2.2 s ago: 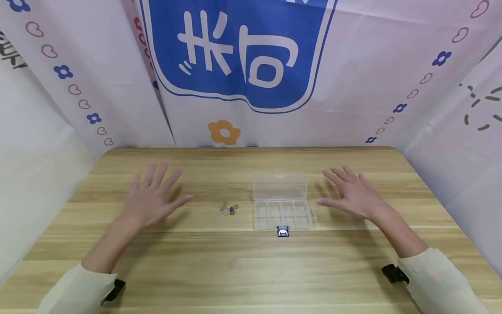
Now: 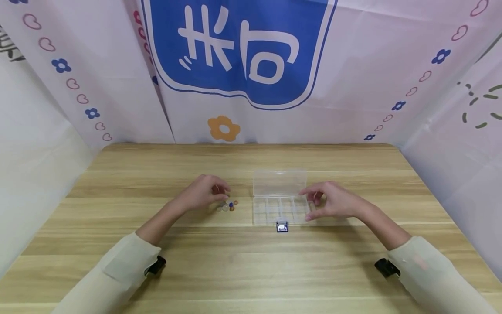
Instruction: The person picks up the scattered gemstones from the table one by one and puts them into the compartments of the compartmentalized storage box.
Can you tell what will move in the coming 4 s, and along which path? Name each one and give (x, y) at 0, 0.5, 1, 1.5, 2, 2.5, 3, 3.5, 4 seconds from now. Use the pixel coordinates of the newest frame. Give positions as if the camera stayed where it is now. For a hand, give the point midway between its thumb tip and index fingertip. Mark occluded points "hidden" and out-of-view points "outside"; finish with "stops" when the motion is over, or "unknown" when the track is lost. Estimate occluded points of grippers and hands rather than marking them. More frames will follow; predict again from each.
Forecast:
pale clear gemstone: (228, 201) (228, 201) (228, 201) (228, 201) (230, 200) (231, 199) (237, 195) (247, 195) (254, 196)
left hand: (222, 195) (223, 195) (226, 195) (227, 200) (223, 202) (225, 200) (230, 197) (240, 196) (247, 197)

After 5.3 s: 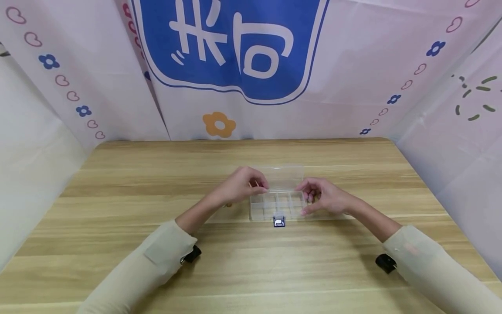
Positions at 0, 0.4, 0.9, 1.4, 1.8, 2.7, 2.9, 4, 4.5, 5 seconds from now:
pale clear gemstone: (267, 190) (272, 192) (278, 192) (283, 193) (287, 196) (292, 193) (294, 194) hidden hidden hidden
left hand: (260, 191) (265, 192) (271, 193) (276, 193) (279, 196) (286, 194) (288, 195) (279, 190) (262, 190) (243, 191)

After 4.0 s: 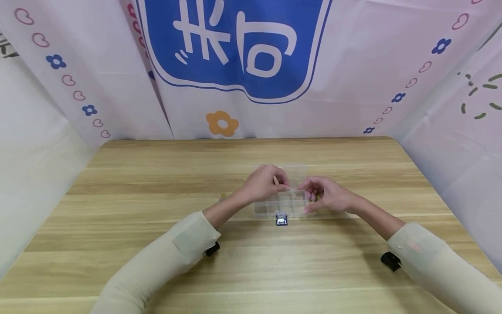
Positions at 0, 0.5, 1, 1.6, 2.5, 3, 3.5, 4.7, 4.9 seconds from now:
dark blue gemstone: (231, 199) (231, 199) (231, 199) (231, 199) (232, 199) (232, 199) (234, 194) (246, 192) (250, 191)
left hand: (282, 189) (265, 189) (246, 190) (229, 196) (226, 200) (226, 201) (227, 195) (240, 192) (243, 192)

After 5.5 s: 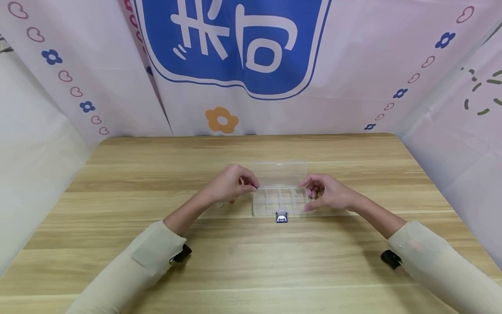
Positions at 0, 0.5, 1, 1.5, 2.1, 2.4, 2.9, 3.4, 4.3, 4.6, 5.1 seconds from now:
dark blue gemstone: (256, 188) (262, 189) (270, 190) (275, 190) (278, 192) (280, 194) (282, 194) (286, 195) (293, 196) (296, 196) (300, 197)
left hand: (250, 189) (255, 190) (263, 190) (268, 190) (271, 192) (272, 194) (275, 195) (279, 195) (285, 197) (287, 197) (291, 198)

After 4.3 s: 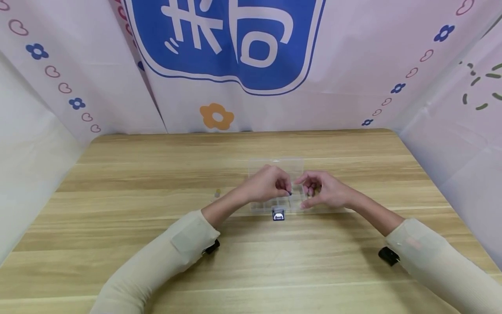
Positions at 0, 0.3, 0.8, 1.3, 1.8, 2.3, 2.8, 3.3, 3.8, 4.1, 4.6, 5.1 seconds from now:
left hand: (281, 195) (284, 195) (287, 196) (289, 195) (287, 195) (273, 191) (257, 187) (238, 182) (227, 191) stops

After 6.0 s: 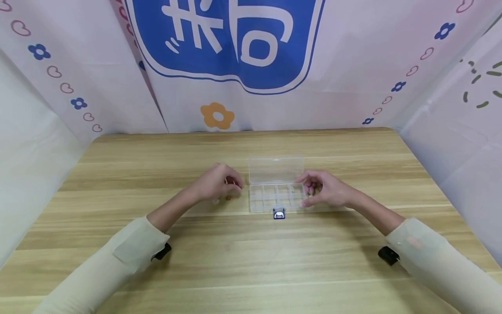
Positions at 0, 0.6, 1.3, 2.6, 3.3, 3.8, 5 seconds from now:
reddish orange gemstone: (241, 189) (245, 188) (249, 186) (261, 185) (267, 184) (272, 182) (283, 185)
left hand: (235, 189) (240, 188) (242, 187) (255, 185) (261, 184) (265, 182) (276, 186)

